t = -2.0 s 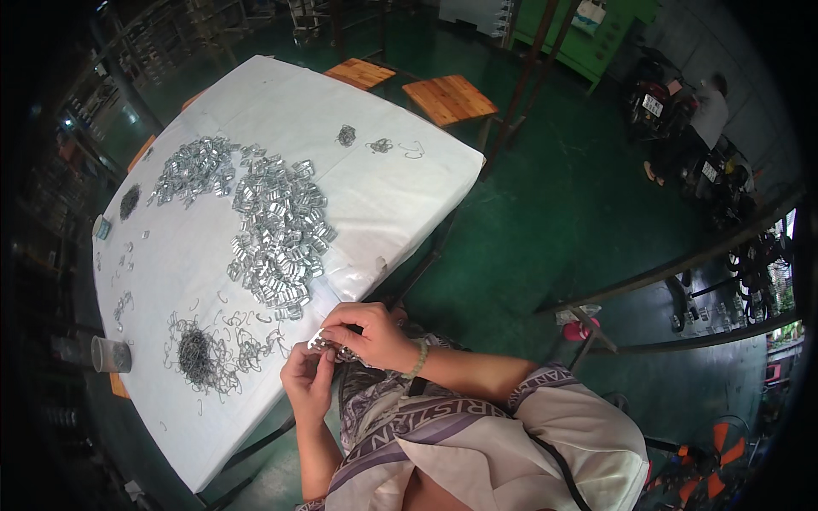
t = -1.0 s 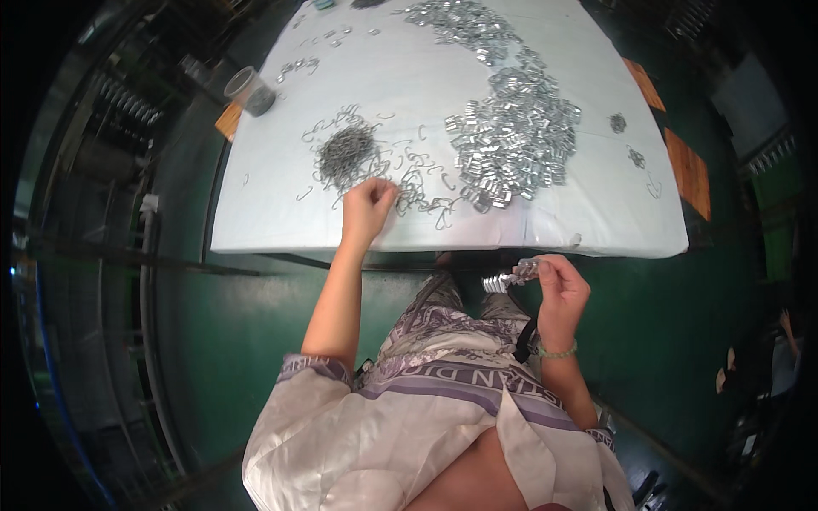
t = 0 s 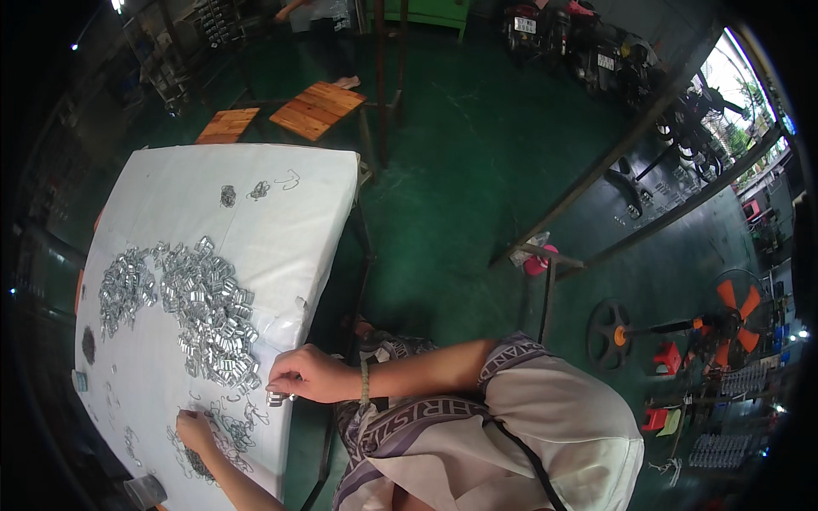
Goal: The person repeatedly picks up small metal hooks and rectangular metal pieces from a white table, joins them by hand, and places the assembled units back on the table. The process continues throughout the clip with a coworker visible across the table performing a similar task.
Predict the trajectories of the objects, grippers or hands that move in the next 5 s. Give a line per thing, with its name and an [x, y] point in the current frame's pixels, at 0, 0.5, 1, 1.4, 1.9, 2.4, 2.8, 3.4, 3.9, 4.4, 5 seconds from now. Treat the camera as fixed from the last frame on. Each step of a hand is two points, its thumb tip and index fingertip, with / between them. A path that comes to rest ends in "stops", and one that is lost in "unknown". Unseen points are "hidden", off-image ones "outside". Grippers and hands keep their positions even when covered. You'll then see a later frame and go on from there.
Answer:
chain of linked metal clips: [277, 396] [292, 391] [289, 398] [296, 416] [288, 416] [291, 415] [281, 404] [284, 423] [284, 405] [291, 411] [291, 406]
rectangular silver metal clip: hidden hidden hidden hidden [245, 361] [235, 355] [261, 395] [261, 397] [264, 394] [274, 386] [275, 377]
small wire hook: hidden [253, 398] [270, 393] [274, 399] hidden hidden hidden hidden hidden hidden hidden
left hand: [193, 411]/[192, 417] [250, 403]/[248, 404] [275, 406]/[271, 406] [281, 413]/[278, 412] [286, 419]/[281, 419] [282, 418]/[280, 417] [277, 409]/[274, 410] [271, 410]/[268, 414] [280, 408]/[278, 410] [258, 429]/[255, 425] [228, 454]/[228, 449]
right hand: [272, 387]/[273, 382] [283, 376]/[285, 376] [280, 382]/[285, 381] [279, 367]/[282, 367] [249, 364]/[240, 351] [239, 359]/[233, 351] [266, 388]/[264, 381] [273, 392]/[269, 388] [272, 391]/[270, 384] [279, 385]/[275, 376] [279, 374]/[275, 365]

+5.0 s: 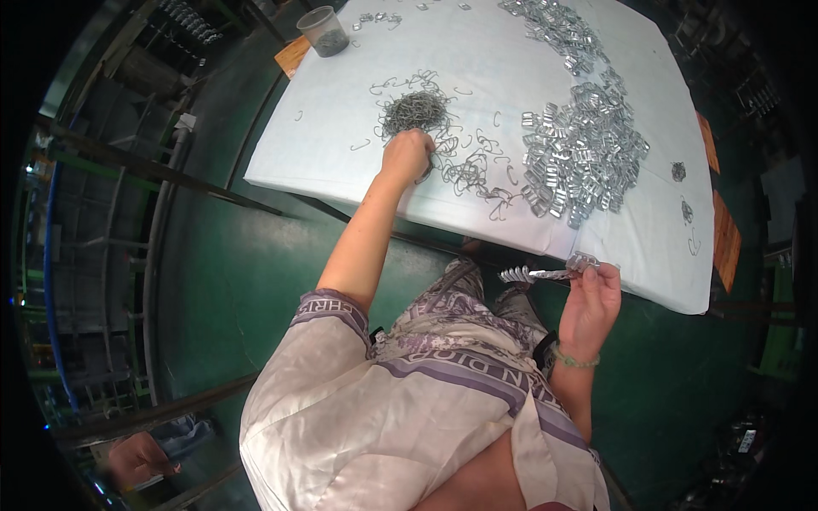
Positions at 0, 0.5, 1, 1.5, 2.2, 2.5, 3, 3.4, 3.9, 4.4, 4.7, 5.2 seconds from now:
chain of linked metal clips: [546, 273] [549, 273] [547, 272] [544, 267] [541, 265] [537, 267] [543, 261] [548, 260] [550, 268] [552, 276] [566, 276] [557, 284]
rectangular silver metal clip: [582, 262] [579, 259] [573, 260] [557, 253] hidden hidden hidden hidden hidden hidden hidden hidden
rectangular silver metal clip: hidden hidden hidden hidden [580, 221] [580, 221] [574, 215] [572, 227] [570, 250] [571, 254] [578, 272] [584, 278]
small wire hook: hidden hidden hidden [522, 215] [559, 249] [555, 250] [551, 247] [556, 245] hidden hidden hidden hidden
left hand: [422, 147]/[427, 147] [448, 142]/[445, 144] [460, 143]/[450, 141] [516, 204]/[516, 202] [544, 250]/[548, 246] [535, 251]/[541, 246] [532, 252]/[536, 249] [541, 251]/[543, 247] [542, 260]/[544, 254] [546, 267]/[546, 261] [551, 274]/[551, 269] [415, 140]/[419, 137]
right hand: [588, 271]/[595, 266] [586, 268]/[593, 263] [581, 269]/[588, 264] [563, 264]/[570, 259] [556, 267]/[562, 261] [576, 241]/[579, 234] [567, 223]/[578, 217] [573, 233]/[570, 230] [573, 255]/[567, 252] [576, 250]/[573, 253] [585, 264]/[578, 263] [600, 270]/[589, 270]

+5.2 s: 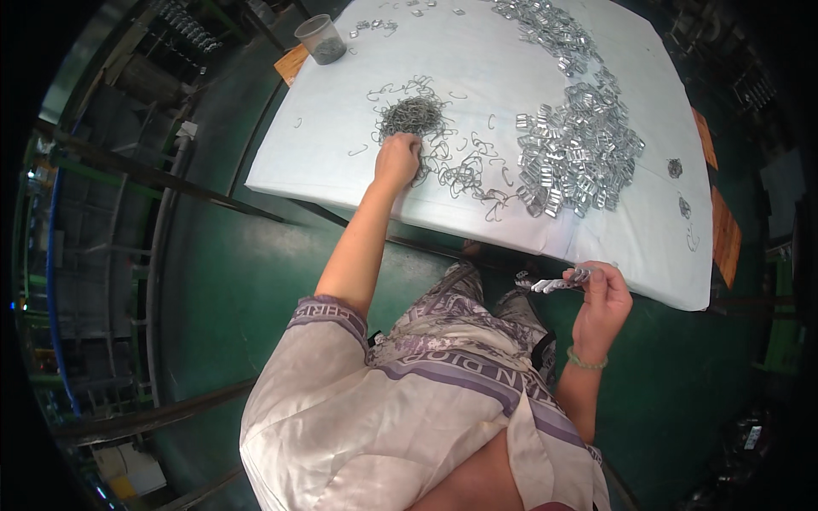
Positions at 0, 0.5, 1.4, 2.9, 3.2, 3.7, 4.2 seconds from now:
rectangular silver metal clip: [579, 275] [581, 275] [562, 264] hidden hidden hidden hidden
rectangular silver metal clip: hidden hidden hidden [594, 213] [577, 243] [571, 267] [568, 267]
small wire hook: hidden hidden [536, 232] [557, 262] [560, 257] hidden hidden
left hand: [414, 144]/[418, 141] [439, 146]/[439, 148] [528, 223]/[524, 221] [539, 266]/[543, 263] [542, 264]/[545, 259] [536, 272]/[541, 266] [541, 274]/[544, 267]
right hand: [596, 268]/[586, 268] [597, 271]/[587, 269] [572, 259]/[562, 256] [581, 214]/[591, 210] [579, 253]/[577, 231] [576, 278]/[577, 241] [578, 274]/[586, 235]

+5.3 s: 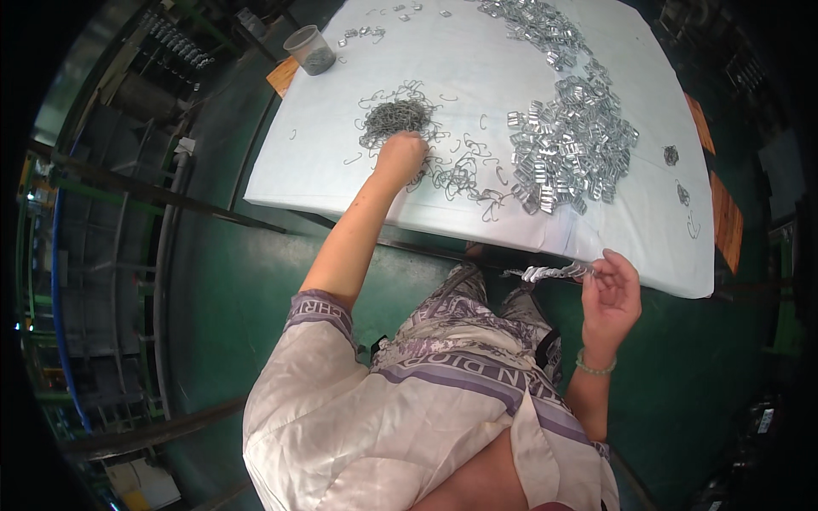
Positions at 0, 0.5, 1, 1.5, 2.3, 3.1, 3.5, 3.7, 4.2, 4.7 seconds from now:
chain of linked metal clips: [553, 272] [545, 272] [550, 274] [549, 262] [549, 265] [544, 266] [554, 260] [555, 264] [556, 271] [536, 290]
rectangular silver metal clip: hidden hidden hidden hidden hidden [576, 210] [564, 240] [563, 243] [563, 258] [574, 275]
small wire hook: hidden hidden [429, 145] [548, 238] [558, 257] hidden hidden hidden hidden hidden
left hand: [421, 151]/[420, 153] [432, 149]/[431, 151] [425, 149]/[422, 148] [535, 247]/[534, 246] [545, 258]/[548, 250] [533, 256]/[537, 253] [544, 255]/[542, 250] [545, 261]/[542, 255] [549, 279]/[548, 273] [457, 189]/[457, 183]
right hand: [587, 277]/[607, 251] [578, 270]/[595, 245] [577, 270]/[594, 244] [567, 261]/[585, 237] [557, 267]/[570, 243] [572, 214]/[579, 210] [571, 250]/[572, 233] [568, 254]/[572, 235] [574, 262]/[575, 252] [581, 277]/[587, 265]

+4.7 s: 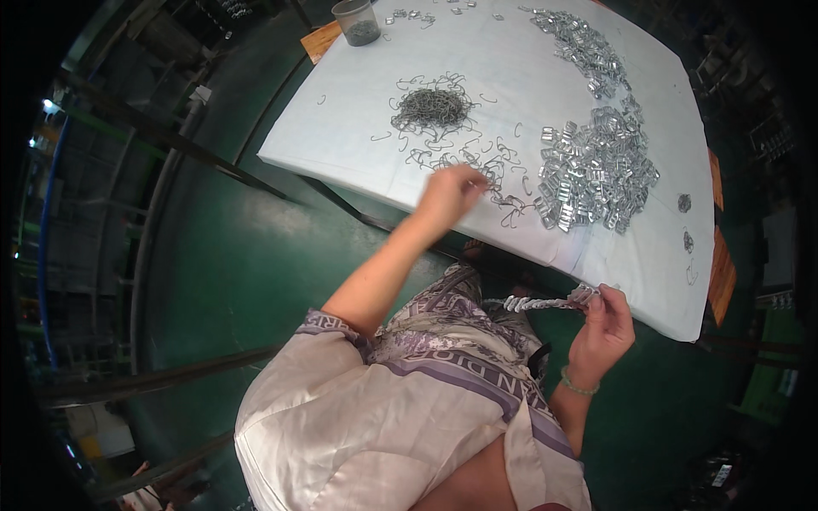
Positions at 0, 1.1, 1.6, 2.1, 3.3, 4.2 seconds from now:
chain of linked metal clips: [546, 303] [576, 290] [574, 299] [568, 287] outside outside
rectangular silver metal clip: [584, 295] [602, 289] hidden hidden hidden hidden
small wire hook: hidden [608, 275] [617, 297] [665, 313] hidden hidden
left hand: [483, 189]/[484, 183] [590, 289]/[588, 284] [609, 296]/[611, 289] [656, 321]/[664, 319] [616, 324]/[614, 324] [605, 339]/[606, 337]
right hand: [590, 298]/[598, 288] [600, 297]/[614, 286] [599, 304]/[616, 294] [650, 322]/[654, 316] unknown

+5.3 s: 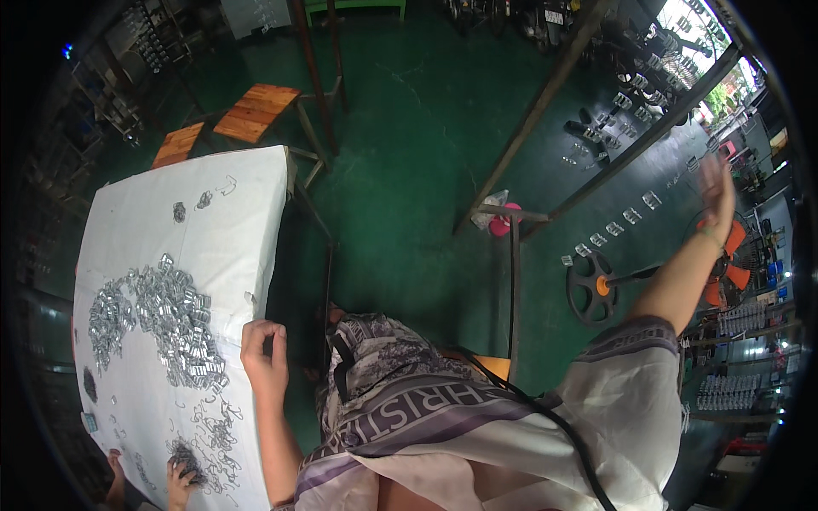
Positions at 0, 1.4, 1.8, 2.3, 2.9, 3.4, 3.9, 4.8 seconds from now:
chain of linked metal clips: [649, 202] [648, 188] [632, 190] [631, 189] [629, 188] [623, 189] [619, 187] hidden
left hand: [280, 331]/[277, 333] [290, 335]/[286, 334] [291, 336]/[287, 335] [310, 328]/[303, 331] [293, 336]/[289, 335] [294, 335]/[291, 335] [296, 337]/[292, 337] [306, 318]/[297, 311]
right hand: [726, 165]/[717, 154] [584, 218]/[589, 220] [578, 223]/[584, 231] [553, 202]/[557, 209] [580, 228]/[577, 223] [573, 216]/[566, 210] [573, 213]/[564, 205] [334, 271]/[328, 280]

